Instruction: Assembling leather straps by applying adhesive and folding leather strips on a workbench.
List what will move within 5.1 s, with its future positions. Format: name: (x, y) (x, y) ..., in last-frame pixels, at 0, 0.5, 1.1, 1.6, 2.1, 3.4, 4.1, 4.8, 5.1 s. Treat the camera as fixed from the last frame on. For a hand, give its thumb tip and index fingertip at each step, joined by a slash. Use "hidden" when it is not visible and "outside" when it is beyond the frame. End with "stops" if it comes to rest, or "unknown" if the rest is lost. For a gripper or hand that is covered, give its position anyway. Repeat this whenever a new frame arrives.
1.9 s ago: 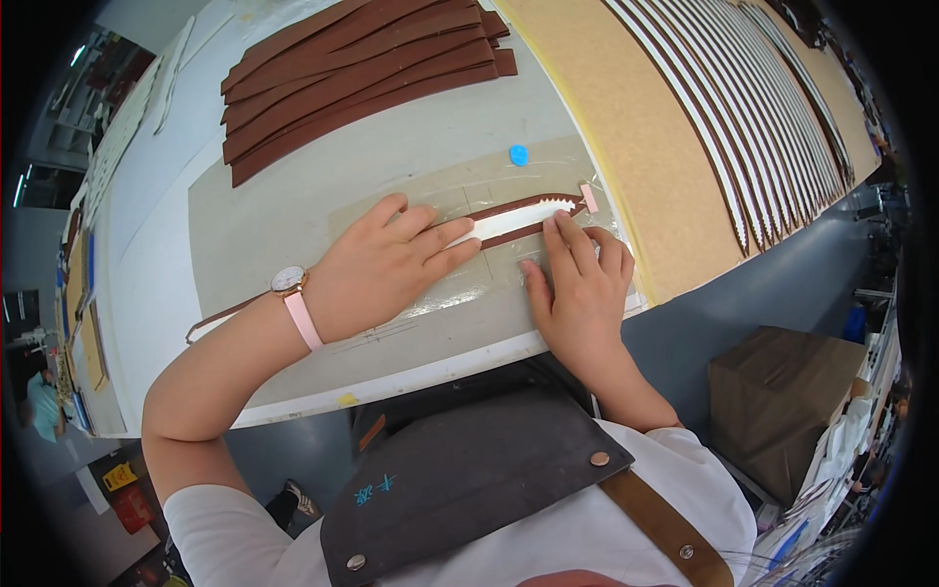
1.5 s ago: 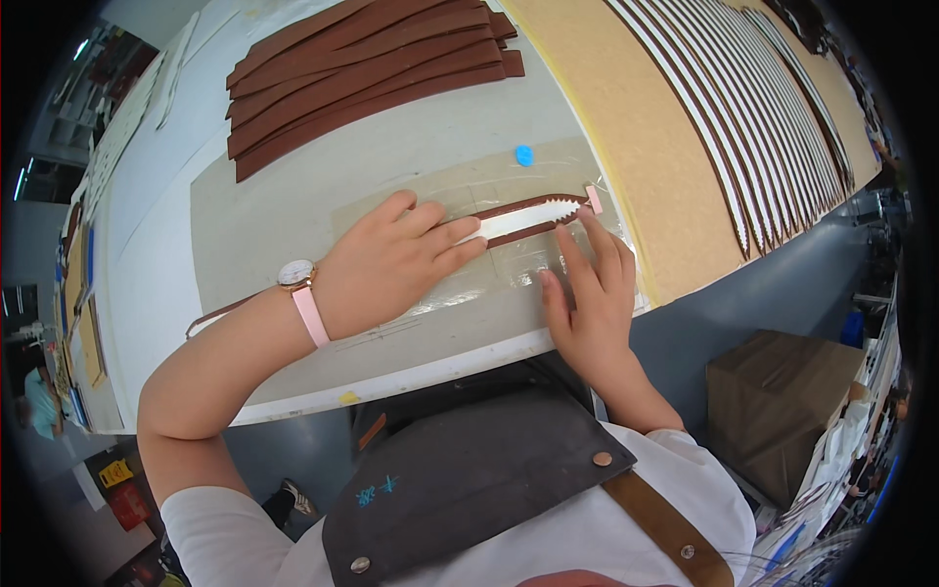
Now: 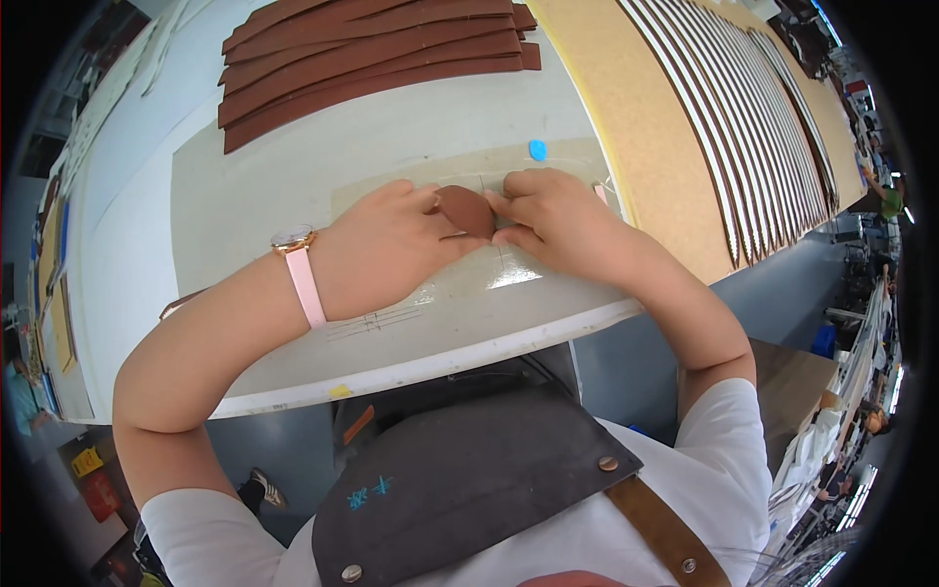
brown leather strap with white lining: (464, 211) (443, 217) (445, 229) (458, 231) (440, 227) (441, 228) (431, 230) stops
left hand: (431, 259)/(476, 245) (433, 260)/(470, 248) (418, 273)/(437, 217) (442, 260)/(455, 215) (436, 265)/(460, 234) (436, 259)/(463, 238) (421, 264)/(441, 239) (399, 275)/(422, 241) (383, 276)/(413, 242)
right hand: (499, 242)/(493, 210) (500, 238)/(507, 219) (508, 233)/(506, 219) (509, 238)/(501, 217) (518, 238)/(499, 206) (520, 262)/(493, 227) (514, 272)/(494, 234) (475, 283)/(471, 233) (476, 281)/(471, 235)

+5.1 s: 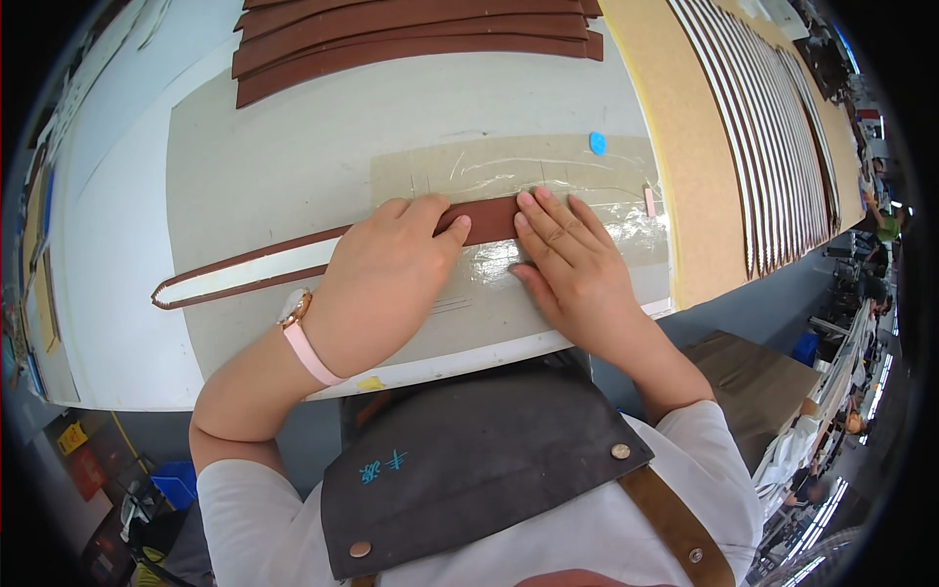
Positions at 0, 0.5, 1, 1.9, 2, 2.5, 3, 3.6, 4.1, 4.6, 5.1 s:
brown leather strap with white lining: (472, 217) (471, 216) (474, 220) (508, 218) (514, 216) (513, 259) (499, 265) (514, 329) (396, 329) (477, 347) (487, 218)
left hand: (423, 259)/(459, 224) (422, 257)/(455, 221) (424, 266)/(450, 225) (481, 236)/(516, 202) (477, 232)/(517, 199) (500, 250)/(536, 230) (497, 257)/(522, 235) (495, 330)/(523, 295) (454, 342)/(457, 327) (466, 360)/(470, 351) (449, 238)/(476, 198)
right hand: (518, 269)/(518, 221) (511, 267)/(514, 220) (503, 283)/(532, 207) (541, 244)/(559, 194) (548, 234)/(556, 197) (561, 225)/(558, 248) (560, 235)/(528, 266) (567, 286)/(581, 316) (460, 367)/(515, 352) (453, 373)/(488, 364) (607, 228)/(580, 260)

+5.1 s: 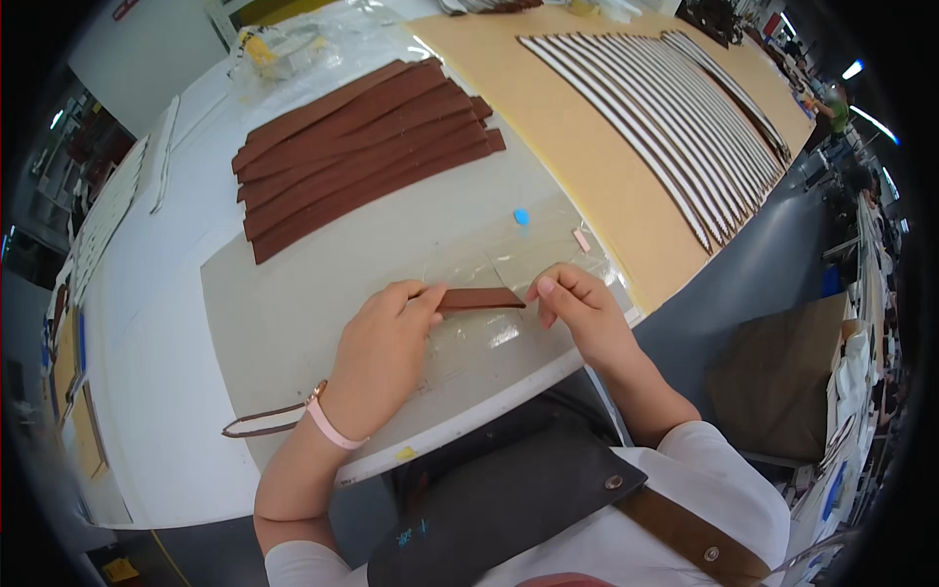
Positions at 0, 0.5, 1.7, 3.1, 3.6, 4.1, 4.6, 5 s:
brown leather strap with white lining: (452, 299) (420, 316) (436, 317) (402, 322) (420, 322) stops
left hand: (430, 322)/(440, 288) (409, 316)/(427, 290) (428, 341)/(444, 297) (417, 347)/(428, 313) (404, 356)/(410, 334) (400, 365)/(415, 332) stops
right hand: (543, 273)/(535, 306) (521, 316)/(503, 289) (527, 311)/(510, 289) (518, 319)/(502, 292) (522, 318)/(508, 291) (521, 322)/(507, 293) (545, 230)/(541, 206) (551, 225)/(548, 217)

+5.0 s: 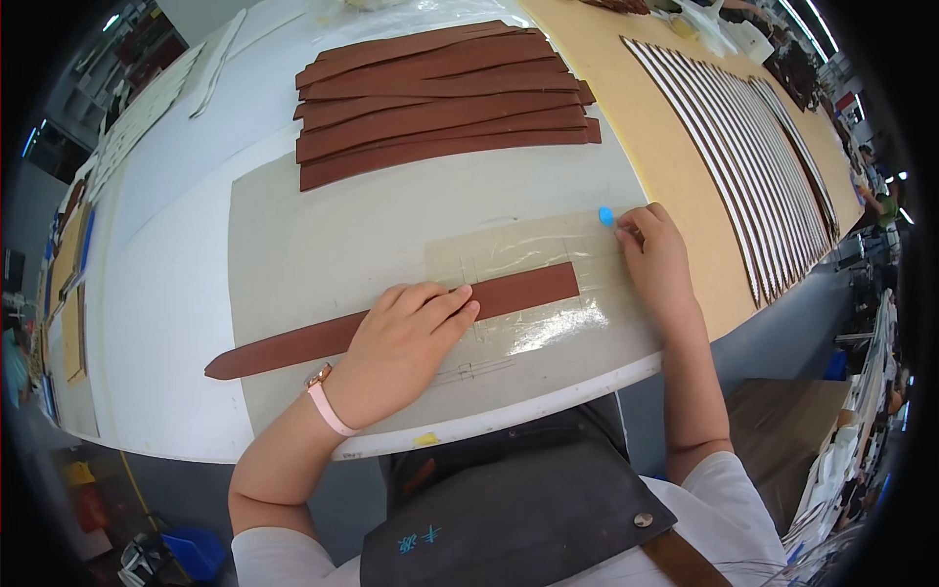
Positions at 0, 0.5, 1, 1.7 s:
small blue disc: (606, 216) (606, 216) (605, 211) (516, 254)
right hand: (624, 233)/(623, 224) (631, 231)/(629, 210) (610, 217)/(610, 208) (536, 241)/(528, 236)

